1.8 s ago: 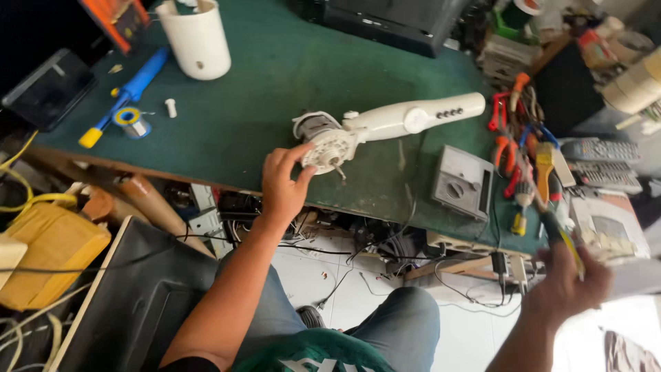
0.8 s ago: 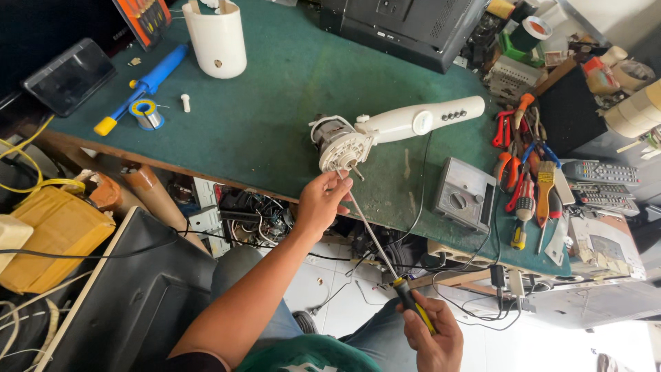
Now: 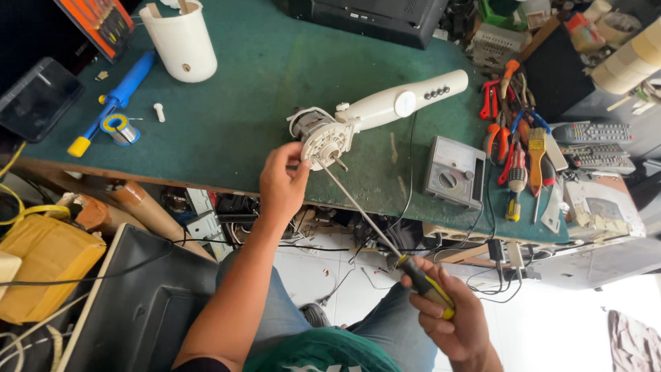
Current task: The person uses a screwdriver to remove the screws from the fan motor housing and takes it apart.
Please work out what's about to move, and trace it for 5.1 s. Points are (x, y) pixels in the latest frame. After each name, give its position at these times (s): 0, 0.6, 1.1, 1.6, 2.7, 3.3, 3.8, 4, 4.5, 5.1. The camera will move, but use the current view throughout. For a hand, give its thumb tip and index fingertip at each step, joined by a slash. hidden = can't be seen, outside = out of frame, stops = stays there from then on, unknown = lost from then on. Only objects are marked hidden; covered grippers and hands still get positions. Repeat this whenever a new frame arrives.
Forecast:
long screwdriver with black and yellow handle: (390, 248) (408, 240) (389, 225) (392, 222) (406, 232) (397, 262) (404, 294) (395, 268) (404, 241) (413, 236)
round white plastic motor cover plate: (326, 145) (338, 153) (333, 153) stops
left hand: (306, 162)/(304, 148) (319, 177)/(315, 161) (372, 199)/(369, 194) (362, 198)/(356, 185) (336, 185)/(336, 173) (287, 166)/(286, 160) (261, 173)/(256, 163) (355, 216)/(360, 204) (374, 181)/(372, 194) (377, 178)/(373, 196)
right hand: (441, 270)/(415, 263) (419, 269)/(431, 244) (398, 245)/(404, 245) (395, 230)/(405, 239) (370, 211)/(380, 210) (399, 274)/(400, 278) (409, 329)/(411, 308) (415, 321)/(425, 283) (421, 284)/(426, 263) (436, 279)/(438, 256)

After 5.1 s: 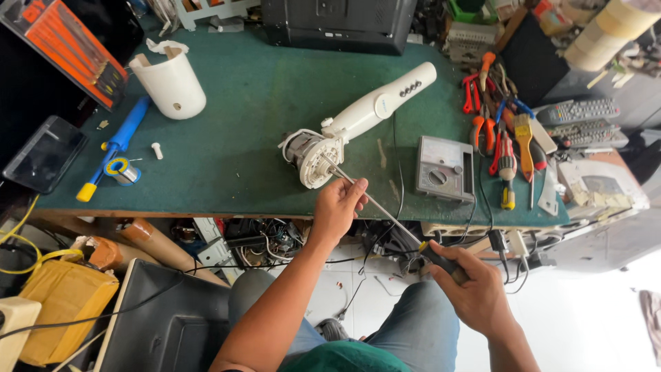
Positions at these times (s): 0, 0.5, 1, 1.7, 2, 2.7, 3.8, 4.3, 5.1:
long screwdriver with black and yellow handle: (405, 230) (407, 230) (412, 229) (418, 206) (420, 204) (414, 202) (416, 206) (386, 250) (386, 256)
fan motor with white neck: (354, 118) (354, 118) (354, 118) (353, 117) (349, 118) (352, 118) (353, 118) (340, 122) (362, 128)
left hand: (364, 180)/(363, 197) (365, 179)/(366, 195) (364, 178)/(364, 195) (311, 174)/(309, 159) (309, 178)/(300, 162) (312, 184)/(303, 167) (313, 189)/(296, 168) (292, 197)/(295, 193) (313, 180)/(304, 178)
right hand: (434, 270)/(432, 248) (439, 268)/(438, 247) (458, 247)/(439, 241) (446, 238)/(457, 200) (444, 235)/(448, 213) (424, 214)/(433, 208) (397, 199)/(399, 199) (393, 260)/(396, 256) (409, 292)/(408, 279)

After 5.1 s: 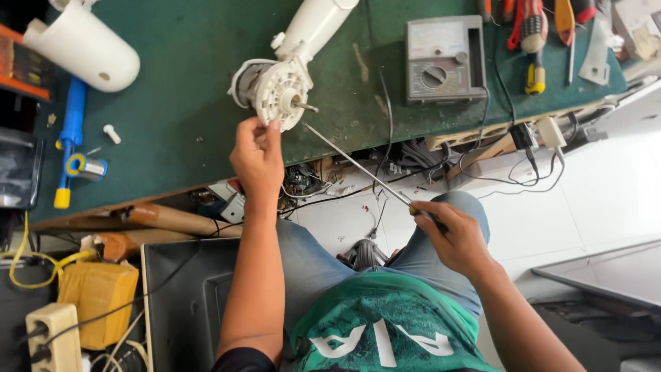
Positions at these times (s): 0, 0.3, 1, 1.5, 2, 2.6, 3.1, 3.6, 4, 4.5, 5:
long screwdriver with black and yellow handle: (384, 185) (383, 181) (387, 182) (401, 154) (399, 146) (387, 148) (390, 144) (395, 140) (408, 159) (399, 167) (414, 171)
fan motor with white neck: (305, 36) (310, 36) (307, 37) (305, 31) (307, 28) stops
left hand: (277, 122)/(266, 122) (274, 122)/(267, 124) (273, 122)/(265, 119) (275, 125)/(262, 119) (279, 132)/(265, 122) (278, 131)/(266, 122) (277, 130)/(265, 121) (278, 131)/(266, 123) (272, 142)/(257, 136) (308, 157)/(310, 151) (349, 112)/(357, 112)
right hand: (416, 218)/(413, 204) (409, 208)/(407, 195) (420, 199)/(408, 192) (426, 175)/(432, 155) (404, 167)/(411, 151) (386, 151)/(395, 157) (373, 142)/(382, 135) (357, 128)/(363, 130) (377, 156)/(382, 151) (379, 158)/(381, 156) (443, 220)/(441, 185)

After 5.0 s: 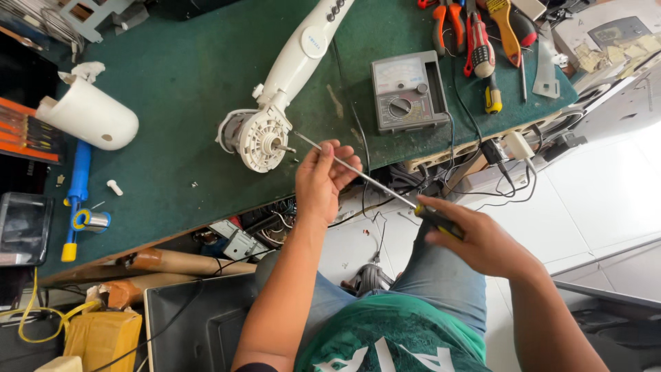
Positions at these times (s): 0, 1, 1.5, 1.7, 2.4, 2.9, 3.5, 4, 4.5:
long screwdriver with black and yellow handle: (393, 193) (381, 175) (386, 149) (383, 153) (370, 155) (373, 154) (376, 155) (375, 147) (384, 152)
left hand: (327, 146)/(335, 144) (319, 144)/(314, 130) (293, 142)/(305, 145) (292, 145)/(303, 150) (285, 151)/(297, 147) (294, 148)/(302, 154) stops
right hand: (425, 238)/(420, 204) (420, 201)/(419, 185) (444, 163)/(433, 151) (417, 181)/(415, 135) (395, 170)/(397, 165) (382, 161)/(393, 161) (373, 159)/(376, 148) (350, 149)/(360, 149) (352, 152)/(357, 147)

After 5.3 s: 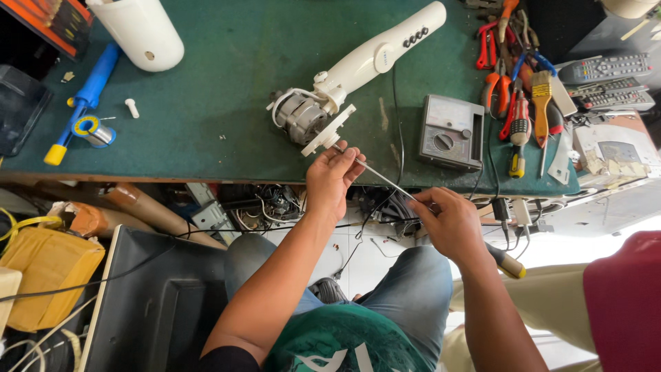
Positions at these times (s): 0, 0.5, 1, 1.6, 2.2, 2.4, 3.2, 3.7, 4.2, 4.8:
long screwdriver with black and yellow handle: (423, 205) (447, 227) (416, 254) (407, 151) (393, 117) (388, 117) (391, 126) stops
round white plastic motor cover plate: (329, 130) (333, 131) (333, 131) (341, 144) (342, 159) (342, 161) (344, 168) (326, 157) (184, 105) (174, 112)
left hand: (352, 150)/(346, 145) (314, 166)/(298, 161) (250, 130)/(244, 127) (319, 157)/(317, 152) (326, 175)/(331, 173) (327, 178)/(333, 177) (324, 185)/(323, 177) (306, 174)/(299, 166) (168, 126)/(165, 122) (178, 122)/(141, 117)
right hand: (411, 204)/(415, 200) (443, 231)/(439, 228) (411, 274)/(412, 268) (394, 173)/(412, 138) (381, 148)/(384, 130) (380, 148)/(379, 130) (385, 155)/(385, 141) (373, 159)/(375, 151) (355, 163)/(355, 159) (342, 156)/(345, 156)

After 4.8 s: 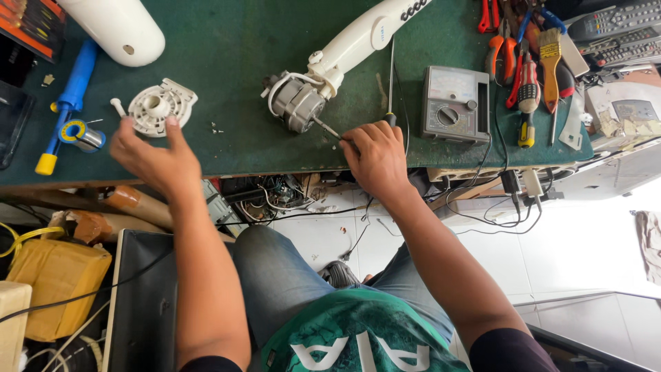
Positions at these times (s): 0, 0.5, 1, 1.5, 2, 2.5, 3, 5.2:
fan motor with white neck: (349, 49) (349, 49) (349, 49) (351, 48) (337, 63) (339, 62) (338, 60) (343, 54)
left hand: (169, 121)/(129, 119) (336, 154)/(323, 144) (268, 138)/(268, 140) (313, 133)/(279, 101) (306, 123)/(274, 98) (304, 124)/(274, 98) (300, 122)/(272, 95) (300, 128)/(272, 96)
right hand: (343, 142)/(346, 141) (347, 144)/(351, 142) (346, 144)/(351, 144) (341, 143)/(344, 137) (338, 138)/(344, 136) (338, 137)/(349, 144) (331, 135)/(342, 135) unknown

